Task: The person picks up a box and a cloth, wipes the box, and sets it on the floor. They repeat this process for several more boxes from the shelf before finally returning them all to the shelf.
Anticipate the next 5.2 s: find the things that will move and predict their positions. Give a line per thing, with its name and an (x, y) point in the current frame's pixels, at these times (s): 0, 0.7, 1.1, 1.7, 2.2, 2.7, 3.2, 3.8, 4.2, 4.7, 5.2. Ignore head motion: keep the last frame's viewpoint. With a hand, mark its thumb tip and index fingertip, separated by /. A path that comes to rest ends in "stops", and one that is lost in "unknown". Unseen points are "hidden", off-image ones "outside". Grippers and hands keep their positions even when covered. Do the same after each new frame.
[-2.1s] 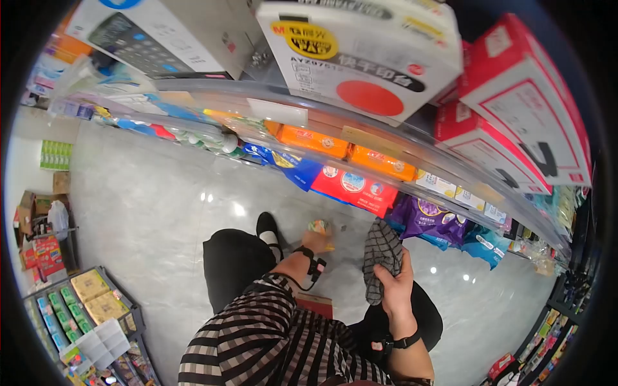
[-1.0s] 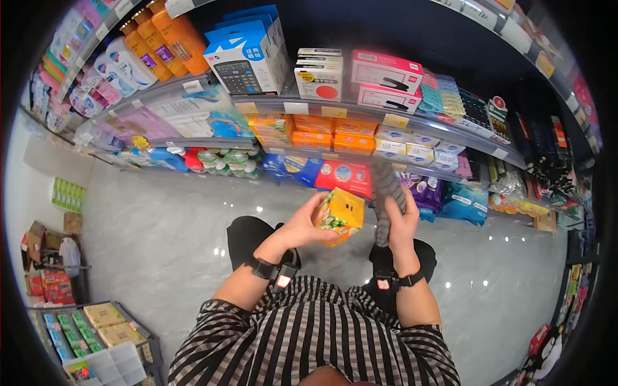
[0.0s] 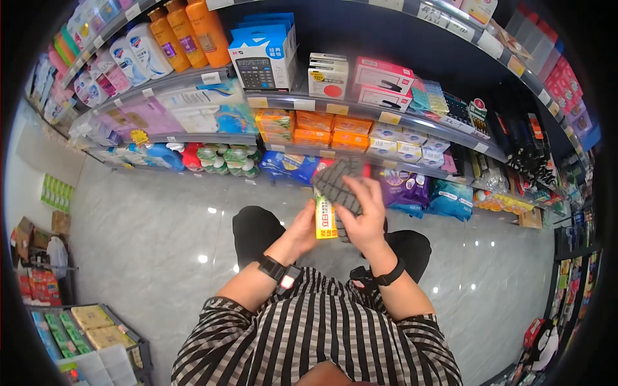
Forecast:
gray checked cloth: (339, 183) (367, 181) (360, 178) (337, 207) (331, 188) (324, 213) (343, 209) (373, 189) (349, 240) (354, 214) (348, 240)
yellow soap multipack: (327, 214) (340, 202) (336, 209) (313, 192) (326, 215) (304, 186) (306, 184) (323, 215) (328, 208) (309, 207) (330, 204)
left hand: (310, 199)/(330, 201) (321, 188)/(330, 179) (317, 195)/(339, 194) (294, 183)/(315, 180) (303, 192)/(328, 193) (283, 180)/(308, 176) (285, 179)/(298, 178) (323, 226)/(311, 188) (321, 215)/(316, 188) (272, 185)/(307, 182) (311, 211)/(318, 178)
right hand: (338, 207)/(347, 181) (362, 188)/(372, 172) (358, 194)/(369, 173) (337, 229)/(344, 206) (338, 208)/(340, 182) (328, 242)/(323, 218) (344, 230)/(345, 208) (373, 189)/(377, 176) (348, 211)/(340, 206) (360, 208)/(354, 200) (354, 210)/(342, 204)

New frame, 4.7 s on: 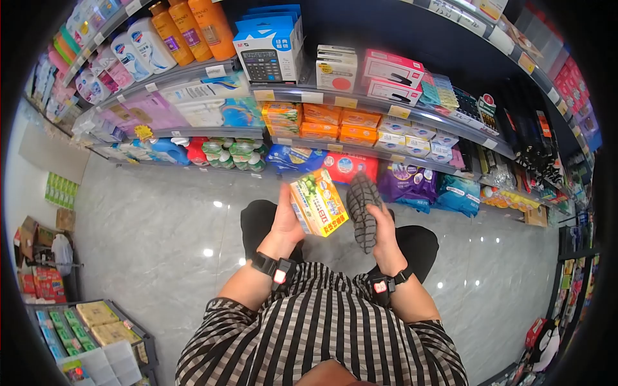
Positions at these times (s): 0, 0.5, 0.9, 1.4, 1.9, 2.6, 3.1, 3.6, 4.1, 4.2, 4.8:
gray checked cloth: (363, 209) (357, 236) (361, 214) (352, 239) (350, 221) (345, 178) (322, 146) (314, 133) (313, 137) (313, 137) (311, 128)
yellow soap multipack: (318, 203) (339, 199) (334, 196) (335, 205) (303, 171) (285, 120) (281, 114) stops
left hand: (280, 180)/(316, 177) (320, 207)/(327, 173) (303, 186)/(314, 177) (327, 198)/(321, 187) (297, 194)/(291, 156) (274, 133)/(274, 104) (268, 127)/(271, 100) (271, 128)/(254, 105) (274, 127)/(258, 107) (273, 124)/(259, 106) (270, 109)/(258, 103)
right hand: (370, 203)/(363, 195) (364, 205)/(350, 199) (361, 204)/(358, 191) (351, 219)/(344, 209) (346, 222)/(348, 209) (337, 181)/(343, 163) (312, 150)/(318, 126) (304, 138)/(311, 112) (302, 143)/(307, 119) (303, 142)/(307, 119) (302, 133)/(307, 110)

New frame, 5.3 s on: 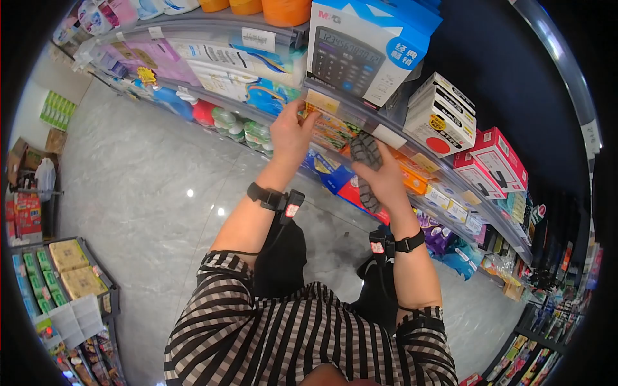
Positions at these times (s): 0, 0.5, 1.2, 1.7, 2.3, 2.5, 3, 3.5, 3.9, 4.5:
gray checked cloth: (366, 164) (356, 183) (342, 166) (343, 165) (341, 167) (339, 167) (332, 192) (372, 233) (390, 231) (405, 230)
pair of orange soap bars: (378, 146) (378, 146) (378, 146) (378, 146) (378, 146) (378, 146) (378, 146) (378, 146) (378, 149) (392, 153)
left hand: (318, 115)/(307, 104) (314, 118)/(303, 110) (310, 119)/(306, 112) (312, 119)/(305, 112) (312, 118)/(305, 113) (310, 119)/(304, 114) (307, 143)/(302, 131) (382, 165)/(388, 153) (376, 137)/(380, 122) (390, 160)/(388, 148)
right hand: (356, 165)/(369, 135) (348, 190)/(367, 151) (336, 175)/(361, 136) (335, 173)/(361, 135) (335, 177)/(360, 135) (332, 179)/(357, 138) (326, 201)/(343, 165) (368, 242)/(377, 213) (387, 241)/(397, 215) (399, 245)/(411, 224)

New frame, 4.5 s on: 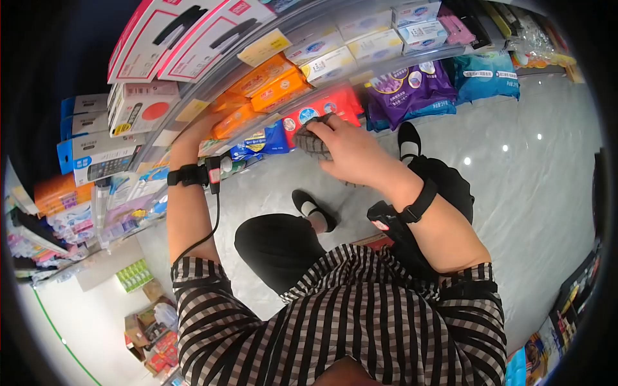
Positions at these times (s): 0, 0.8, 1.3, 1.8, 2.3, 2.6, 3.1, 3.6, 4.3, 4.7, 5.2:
gray checked cloth: (314, 141) (316, 126) (325, 132) (355, 128) (322, 128) (310, 137) stops
pair of orange soap bars: (228, 103) (289, 168) (317, 162) (332, 159) (329, 167) stops
stack of orange soap bars: (235, 121) (235, 121) (235, 121) (235, 121) (235, 121) (235, 121) (239, 111) (240, 108) hidden hidden (218, 109)
left hand: (235, 109)/(230, 100) (298, 183)/(279, 164) (340, 181)/(326, 171) (341, 163)/(324, 164) (300, 148)/(292, 146) (238, 130)/(214, 106) (235, 135)/(233, 102) (239, 131)/(237, 100) (229, 105)/(225, 90) (210, 101)/(209, 91) (195, 88)/(200, 80)
right hand: (326, 161)/(313, 128) (325, 145)/(316, 108) (334, 156)/(326, 116) (359, 159)/(354, 118) (333, 152)/(324, 112) (321, 158)/(313, 124) (315, 154)/(304, 119) unknown

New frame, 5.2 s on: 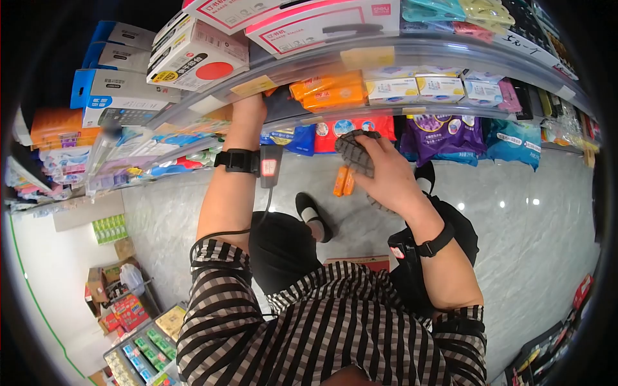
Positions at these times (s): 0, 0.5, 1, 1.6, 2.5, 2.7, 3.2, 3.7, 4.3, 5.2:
gray checked cloth: (355, 153) (333, 156) (353, 154) (361, 170) (378, 149) (373, 147) (372, 148) (370, 141) (377, 152) (322, 151)
stack of orange soap bars: (267, 93) (284, 105) (325, 201) (364, 181) (362, 193) (362, 193) (362, 193) (362, 193) hidden hidden
bundle of orange soap bars: (329, 92) (329, 92) (329, 92) (329, 92) (329, 92) (343, 89) (344, 90) (297, 117) (359, 184) (345, 182)
left hand: (249, 62)/(255, 55) (263, 93)/(269, 82) (323, 197)/(328, 194) (377, 195)/(355, 181) (328, 115)/(309, 64) (332, 117)/(330, 65) (340, 114)/(344, 73) (298, 137)/(274, 100) (353, 200)/(351, 172) (328, 216)/(326, 195)
right hand: (360, 174)/(363, 139) (333, 172)/(342, 130) (356, 170)/(357, 136) (367, 190)/(365, 154) (376, 163)/(388, 127) (373, 165)/(383, 128) (375, 167)/(382, 129) (372, 159)/(380, 126) (379, 170)/(386, 136) (317, 155)/(323, 131)

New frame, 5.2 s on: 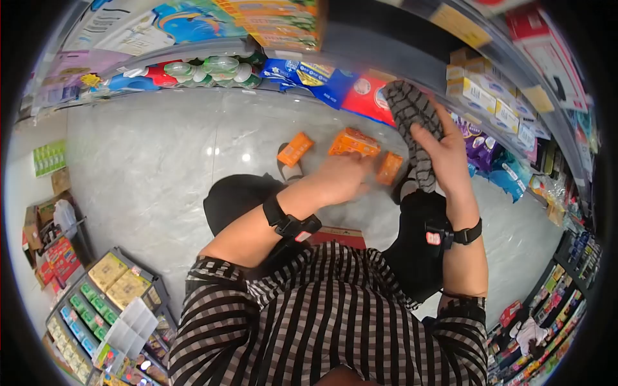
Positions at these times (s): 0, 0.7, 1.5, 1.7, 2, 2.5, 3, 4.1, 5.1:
gray checked cloth: (413, 121) (377, 42) (375, 46) (374, 47) (374, 49) (365, 35) hidden hidden (396, 78)
left hand: (363, 188)/(363, 163) (385, 164)/(386, 147) (377, 169)/(381, 152) (381, 166)/(386, 149) (389, 165)/(394, 149) (386, 164)/(390, 149) (384, 166)/(390, 149) (380, 167)/(379, 149) (383, 162)/(391, 147)
right hand: (412, 124)/(418, 100) outside (338, 21)/(350, 13) (329, 19)/(342, 13) (386, 56)/(363, 42) (374, 67)/(350, 40) (379, 21)/(375, 11) (407, 24)/(408, 24) (390, 64)/(405, 58)

